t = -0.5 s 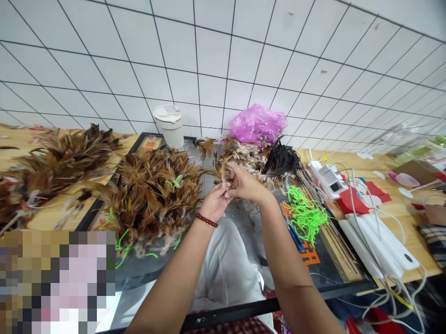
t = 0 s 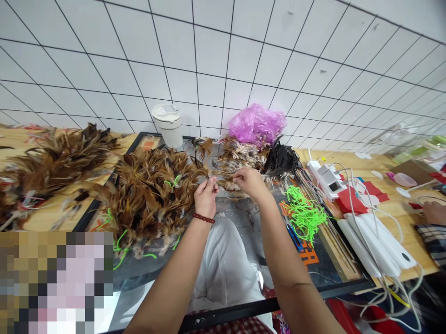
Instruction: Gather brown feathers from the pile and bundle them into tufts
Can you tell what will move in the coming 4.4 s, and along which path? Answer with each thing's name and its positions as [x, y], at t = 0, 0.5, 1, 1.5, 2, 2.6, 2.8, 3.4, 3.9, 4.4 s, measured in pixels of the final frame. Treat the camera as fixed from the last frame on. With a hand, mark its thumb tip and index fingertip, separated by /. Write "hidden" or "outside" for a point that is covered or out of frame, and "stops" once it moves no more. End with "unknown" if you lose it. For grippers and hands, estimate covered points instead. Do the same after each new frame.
small brown feather tuft: [205, 173] [202, 172] [200, 173] [202, 170] [218, 173] [223, 175] [221, 176] [203, 168] [203, 167] [208, 170]
light brown feather: hidden hidden hidden [235, 170] [233, 173] [235, 176] [236, 175] [206, 162] [205, 163] [210, 165]
dark brown feather: hidden hidden hidden hidden hidden hidden hidden hidden [221, 181] [239, 167]
left hand: [213, 177]/[214, 180] [211, 177]/[211, 180] [208, 177]/[210, 179] [210, 177]/[212, 180] [228, 182]/[229, 185] [234, 189]/[236, 193] [234, 188]/[236, 191] [211, 177]/[213, 179] [210, 177]/[212, 180] [216, 178]/[218, 182]
right hand: [235, 179]/[232, 179] [238, 175]/[237, 174] [237, 187]/[237, 188] [237, 178]/[239, 181] [230, 182]/[232, 183] [228, 184]/[233, 186] [226, 183]/[231, 184] [232, 181]/[228, 172] [224, 183]/[224, 184] [232, 171]/[238, 173]

